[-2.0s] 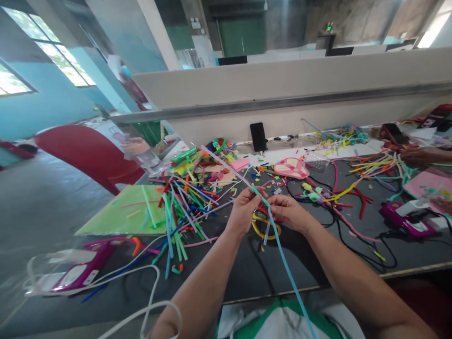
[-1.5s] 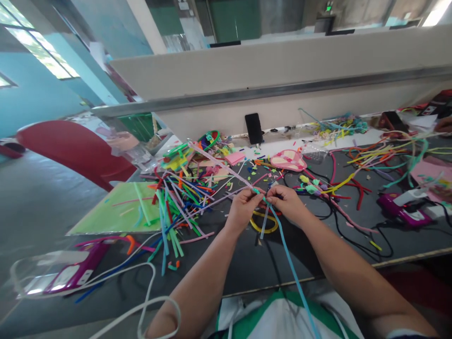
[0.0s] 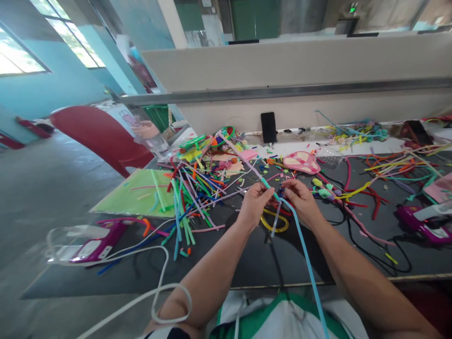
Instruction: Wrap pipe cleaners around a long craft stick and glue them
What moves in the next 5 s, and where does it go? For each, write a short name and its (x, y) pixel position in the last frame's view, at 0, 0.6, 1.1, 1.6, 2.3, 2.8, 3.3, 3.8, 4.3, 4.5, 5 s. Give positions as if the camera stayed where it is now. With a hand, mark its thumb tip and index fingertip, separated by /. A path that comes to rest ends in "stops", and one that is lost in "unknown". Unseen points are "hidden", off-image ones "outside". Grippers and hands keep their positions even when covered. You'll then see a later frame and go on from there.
left hand: (275, 188)/(272, 191) (271, 188)/(269, 191) (268, 187)/(267, 190) (267, 186)/(265, 189) (273, 190)/(268, 194) (274, 191)/(269, 194) (274, 192)/(271, 195) (276, 191)/(275, 194) (276, 193)/(275, 198) (271, 190)/(270, 195) (276, 193)/(272, 200)
right hand: (285, 191)/(283, 187) (276, 204)/(276, 201) (276, 203)/(274, 199) unknown

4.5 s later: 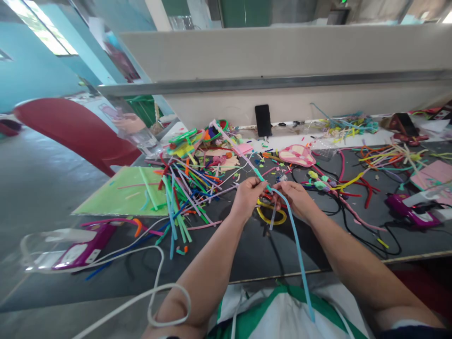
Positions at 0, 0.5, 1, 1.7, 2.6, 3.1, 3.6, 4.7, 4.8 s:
lilac craft stick wrapped with green and blue pipe cleaners: (263, 181) (268, 184) (271, 182) (272, 183) (279, 194) (273, 206) (272, 209) (280, 200) (280, 201)
left hand: (268, 183)/(267, 189) (273, 186)/(269, 194) (273, 186)/(272, 191) (271, 189)/(269, 196) (272, 186)/(270, 190) (243, 174)/(244, 171) (236, 173)/(243, 169) stops
right hand: (279, 184)/(273, 193) (272, 196)/(277, 202) (274, 193)/(275, 197) (270, 180)/(266, 179) (279, 181)/(274, 181) (270, 195)/(265, 194) (267, 197)/(263, 197) (274, 192)/(270, 194) (274, 191)/(271, 194)

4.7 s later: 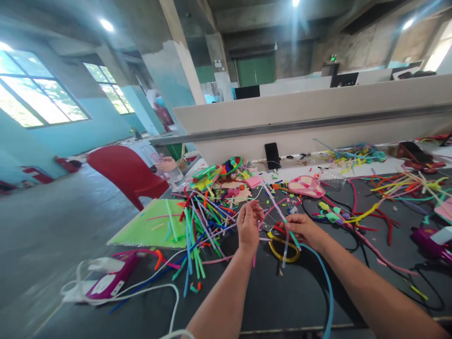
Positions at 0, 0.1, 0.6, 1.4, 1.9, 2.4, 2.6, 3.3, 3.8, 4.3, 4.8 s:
lilac craft stick wrapped with green and blue pipe cleaners: (291, 234) (292, 234) (291, 235) (299, 222) (296, 218) (291, 211) (291, 211) (298, 205) (293, 209) (291, 210) (295, 212)
left hand: (249, 205)/(257, 204) (251, 205)/(257, 206) (258, 207)/(264, 211) (275, 214)/(275, 210) (296, 227)/(294, 226) (291, 224)/(288, 229) (291, 224)/(288, 230) (301, 233)/(294, 231) (291, 228)/(293, 226) (291, 225)/(290, 228) (293, 230)/(290, 233)
right hand: (285, 225)/(282, 227) (285, 225)/(282, 227) (285, 226)/(282, 228) (298, 210)/(294, 209) (300, 209)/(297, 207) (288, 219)/(291, 223) (288, 219)/(293, 224) (295, 211)/(299, 217) (291, 217)/(298, 222) (290, 219)/(294, 223) (293, 221)/(294, 224)

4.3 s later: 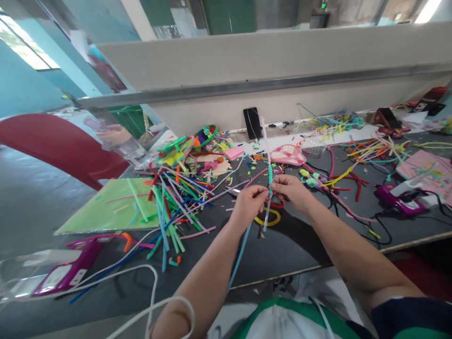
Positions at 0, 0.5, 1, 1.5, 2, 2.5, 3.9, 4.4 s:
lilac craft stick wrapped with green and blue pipe cleaners: (270, 177) (275, 178) (279, 173) (288, 183) (307, 269) hidden hidden hidden
left hand: (270, 192)/(270, 195) (272, 196)/(269, 200) (271, 190)/(270, 185) (269, 190)/(268, 191) (281, 287)/(272, 276) unknown
right hand: (270, 186)/(274, 190) (272, 188)/(274, 190) (275, 182)/(277, 185) (274, 193)/(274, 187) (351, 261)/(335, 247) unknown

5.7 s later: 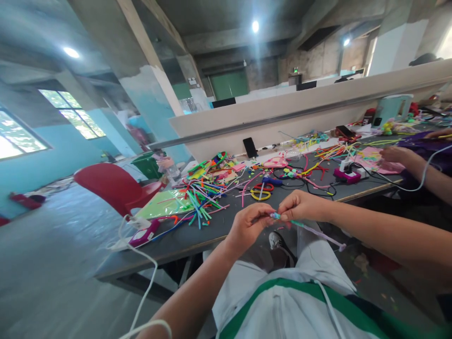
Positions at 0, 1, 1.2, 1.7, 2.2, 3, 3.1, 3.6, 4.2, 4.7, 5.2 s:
lilac craft stick wrapped with green and blue pipe cleaners: (291, 221) (280, 219) (291, 222) (291, 223) (289, 222) (265, 222) (266, 223) (234, 227) (216, 240) (219, 244) (225, 240)
scissors with yellow and red handles: (260, 192) (260, 192) (260, 192) (260, 192) (260, 192) (260, 192) (260, 192) (260, 192) (260, 192) (264, 198) (308, 210)
left hand: (273, 221)/(275, 214) (269, 222)/(274, 219) (263, 218)/(269, 214) (268, 221)/(272, 219) (270, 215)/(269, 217) (264, 230)/(264, 238) (266, 232)/(264, 241) (235, 236)/(235, 225) (206, 229)/(210, 226) (209, 234)/(214, 231) (217, 228)/(221, 225)
right hand: (281, 221)/(284, 227) (282, 219)/(281, 226) (281, 221)/(283, 227) (281, 223)/(279, 226) (276, 218)/(277, 223) (270, 223)/(268, 227) (270, 225)/(268, 229) (239, 228)/(228, 214) (266, 192)/(263, 192) (274, 203)/(269, 191) (324, 220)/(309, 203)

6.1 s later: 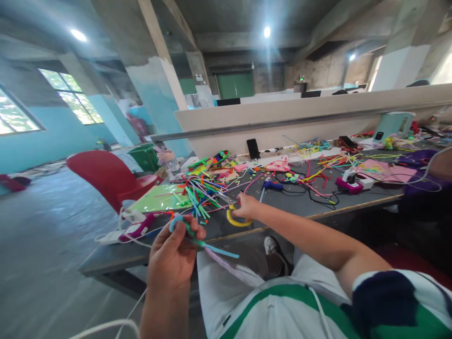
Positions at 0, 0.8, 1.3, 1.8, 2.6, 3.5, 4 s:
lilac craft stick wrapped with green and blue pipe cleaners: (198, 242) (202, 248) (216, 246) (221, 245) stops
blue hot glue gun: (272, 186) (271, 182) (307, 165) (310, 171) hidden (298, 196) (310, 187)
left hand: (185, 223)/(190, 219) (195, 235)/(198, 232) (213, 234)/(214, 231) (218, 233)/(218, 230) stops
right hand: (234, 214)/(238, 204) (277, 185)/(276, 178) (309, 170)/(308, 166) (311, 176)/(309, 171) unknown

